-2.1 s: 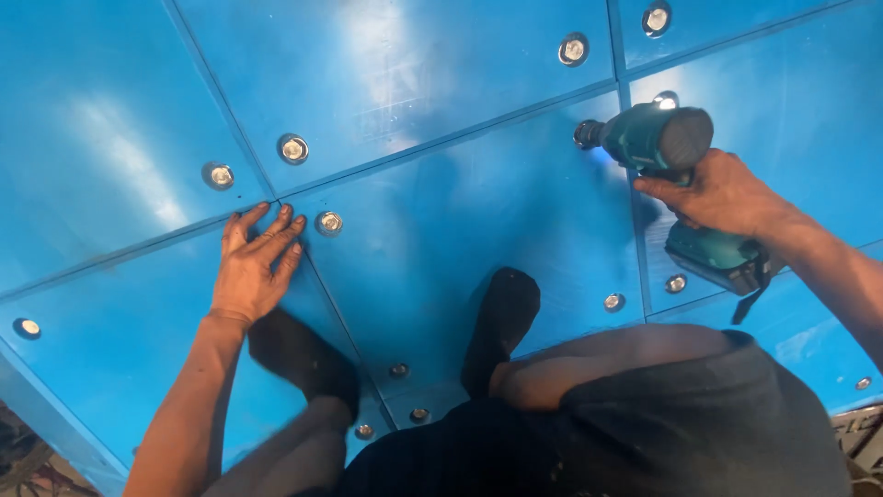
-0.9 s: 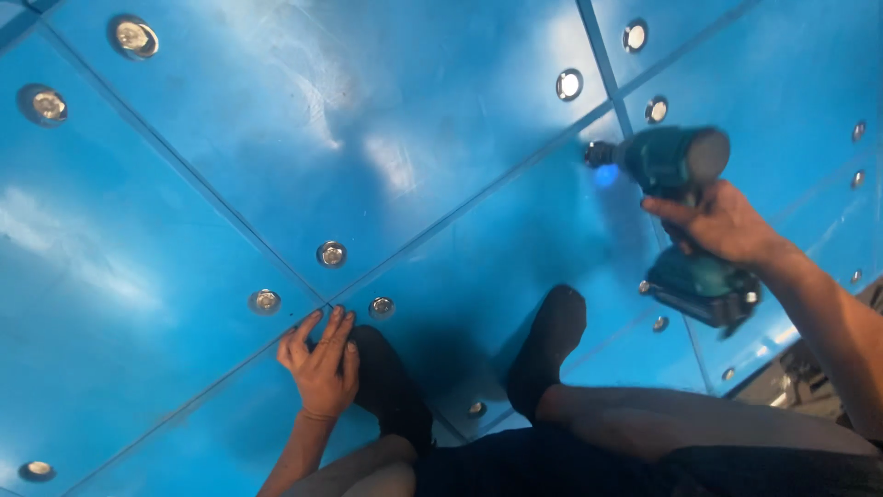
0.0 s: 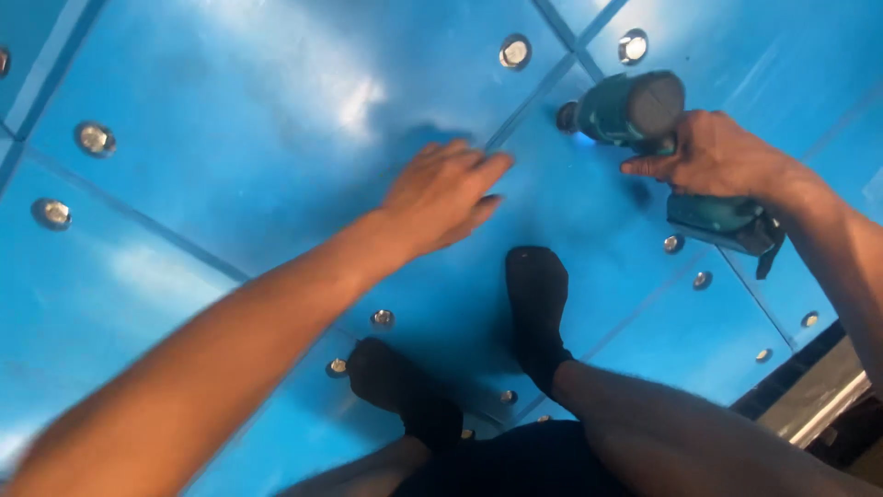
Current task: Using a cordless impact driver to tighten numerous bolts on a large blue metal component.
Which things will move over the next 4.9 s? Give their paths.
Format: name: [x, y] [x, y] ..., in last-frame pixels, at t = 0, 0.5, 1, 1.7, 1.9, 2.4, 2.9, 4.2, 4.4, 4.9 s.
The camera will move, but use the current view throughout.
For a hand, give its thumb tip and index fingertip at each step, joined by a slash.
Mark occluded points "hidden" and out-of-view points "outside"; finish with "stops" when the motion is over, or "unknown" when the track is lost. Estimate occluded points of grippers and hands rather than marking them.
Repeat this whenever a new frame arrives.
teal cordless impact driver: [662, 141] [646, 164] [659, 148] [651, 154] [653, 155] [662, 150] [660, 151] [634, 56] [641, 29] [635, 54]
left hand: [491, 210]/[500, 171] [305, 220]/[305, 187] [294, 315]/[281, 293] [329, 293]/[323, 278] [329, 294]/[321, 279] [329, 293]/[321, 278] [329, 293]/[321, 279] [324, 306]/[317, 286] stops
right hand: [625, 180]/[656, 173] [634, 180]/[656, 167] [648, 169]/[657, 152] [640, 172]/[651, 150] [640, 175]/[649, 153] [645, 171]/[654, 153] [643, 173]/[650, 154] [606, 94]/[631, 92] [643, 65]/[663, 39] [604, 95]/[630, 76]

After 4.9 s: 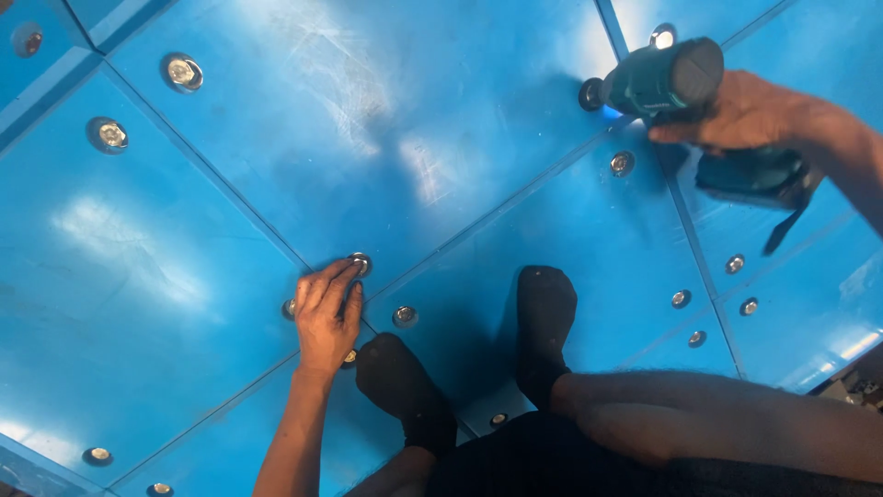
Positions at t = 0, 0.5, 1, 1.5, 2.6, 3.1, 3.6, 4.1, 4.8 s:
teal cordless impact driver: [693, 113] [687, 127] [681, 116] [681, 114] [682, 114] [681, 114] [715, 148] [641, 154] [634, 179]
left hand: [358, 285]/[357, 265] [358, 281]/[358, 265] [358, 280]/[357, 264] [359, 282]/[356, 266] [359, 281]/[357, 266] [359, 281]/[357, 266] [379, 288]/[369, 260] [530, 352]/[527, 248] [526, 366]/[518, 270]
right hand: [658, 143]/[682, 131] [633, 145]/[660, 154] [650, 141]/[659, 118] [653, 138]/[664, 118] [657, 137]/[661, 113] [653, 139]/[659, 115] [672, 180]/[710, 181] [675, 141]/[596, 146] [665, 180]/[588, 161]

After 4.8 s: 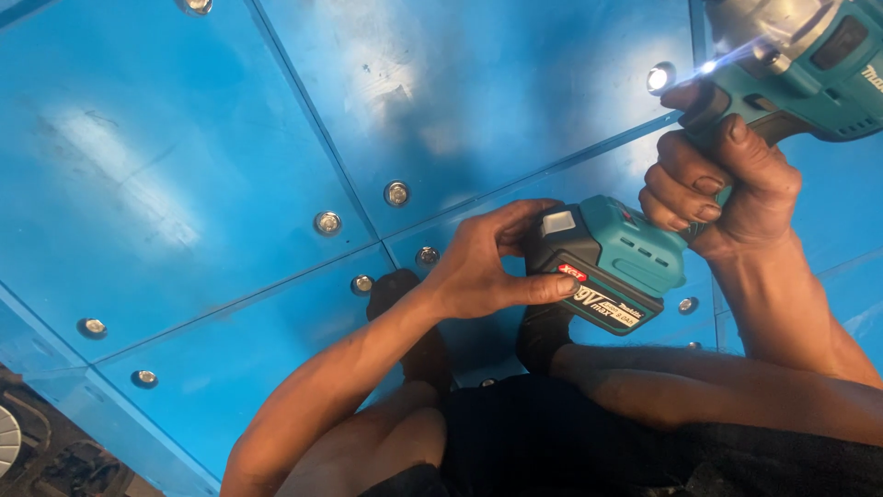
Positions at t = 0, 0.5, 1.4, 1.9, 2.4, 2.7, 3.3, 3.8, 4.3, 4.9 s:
teal cordless impact driver: [717, 121] [718, 131] [667, 187] [522, 217] [474, 209] [457, 209] [460, 208] [458, 206] [459, 207] [461, 196]
left hand: [563, 292]/[565, 211] [548, 299]/[551, 202] [451, 301]/[437, 172] [442, 297]/[437, 263] [403, 268]/[394, 246] [393, 254]/[357, 217] [450, 250]/[417, 203] [439, 235]/[419, 205] [438, 232]/[421, 202] [379, 230]/[326, 169]
right hand: [749, 126]/[672, 102] [755, 136]/[679, 105] [672, 219]/[633, 174] [491, 251]/[562, 261] [449, 235]/[506, 239] [450, 234]/[473, 211] [472, 229]/[487, 216] [469, 226]/[479, 215] [468, 223]/[473, 209] [458, 222]/[457, 197]

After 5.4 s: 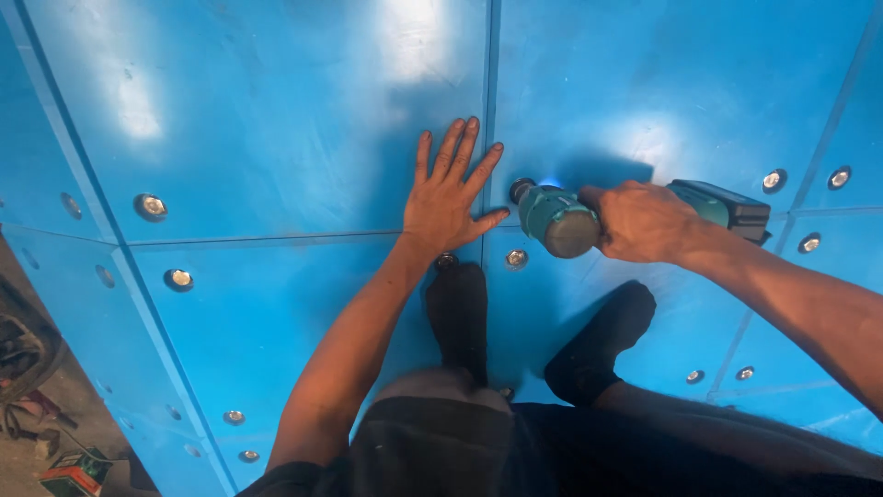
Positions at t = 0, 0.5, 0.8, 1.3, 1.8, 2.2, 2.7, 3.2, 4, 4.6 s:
teal cordless impact driver: [600, 215] [725, 192] [798, 27] outside outside outside outside outside outside outside
left hand: [508, 218]/[501, 146] [503, 219]/[517, 172] [508, 222]/[524, 189] [521, 227]/[530, 195] [536, 221]/[536, 200] [526, 38]/outside outside outside outside outside
right hand: [607, 237]/[592, 212] [694, 237]/[729, 219] [735, 57]/[798, 88] outside outside outside outside outside outside outside

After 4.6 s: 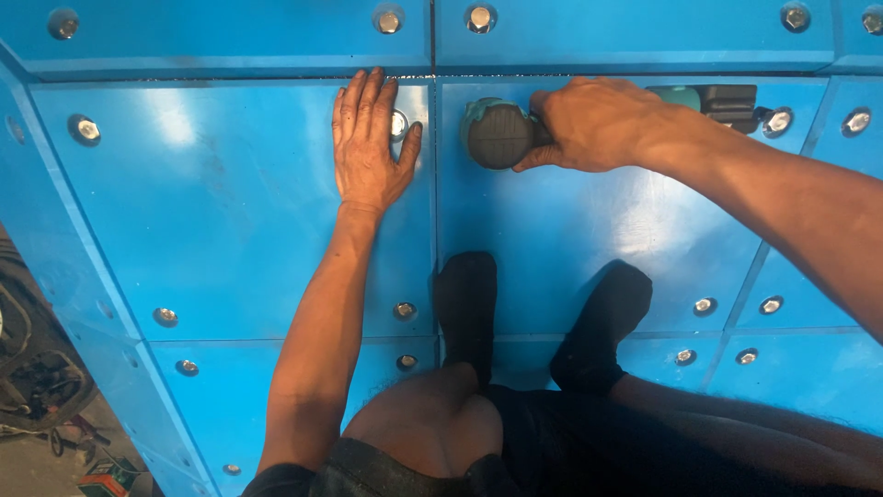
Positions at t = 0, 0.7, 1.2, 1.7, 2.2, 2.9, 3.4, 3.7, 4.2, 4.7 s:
teal cordless impact driver: [545, 127] [554, 132] outside outside outside [867, 190] [828, 193] [828, 193] [874, 162] outside
left hand: [416, 127]/[392, 80] [414, 125]/[391, 78] [414, 131]/[395, 83] [421, 122]/[396, 70] [432, 107]/[398, 70] [427, 103]/[389, 70] [433, 92]/[394, 62] [435, 84]/[395, 54] stops
right hand: [519, 170]/[557, 129] [528, 170]/[564, 136] [841, 244]/[841, 213] [867, 231]/[862, 223] outside [823, 192]/[837, 209] [827, 215]/[837, 208] [825, 212]/[836, 205] [862, 192]/[844, 147] [882, 173]/[851, 141]

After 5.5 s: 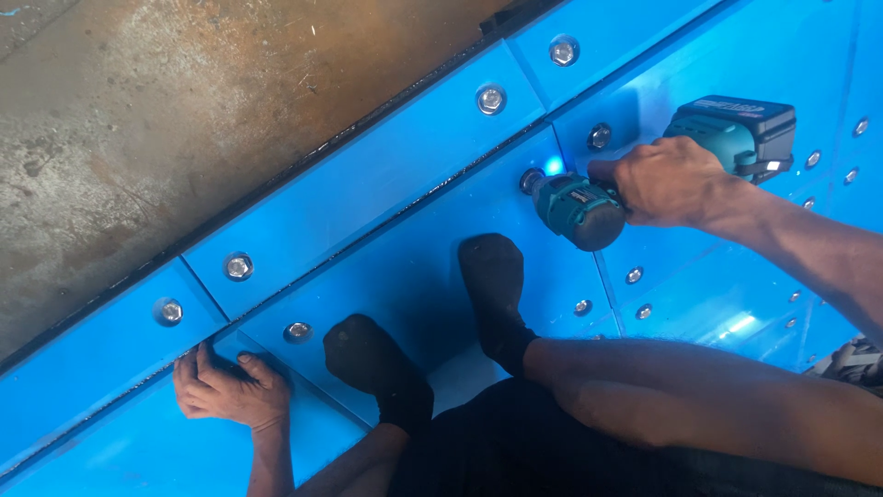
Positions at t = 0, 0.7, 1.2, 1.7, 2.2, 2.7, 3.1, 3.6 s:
teal cordless impact driver: [621, 188] [671, 189] [650, 178] [603, 134] [578, 70] [590, 70] [675, 118] [735, 205]
left hand: [242, 351]/[200, 343] [240, 350]/[202, 346] [241, 350]/[200, 344] [241, 357]/[200, 350] [245, 357]/[203, 349] [248, 347]/[204, 344] [316, 226]/[299, 184] [416, 83]/[402, 97]
right hand: [628, 207]/[598, 176] [659, 218]/[639, 159] [632, 180]/[610, 139] [602, 162]/[587, 109] [537, 82]/[592, 94] [534, 92]/[576, 102] [624, 139]/[650, 147] [709, 217]/[713, 215]

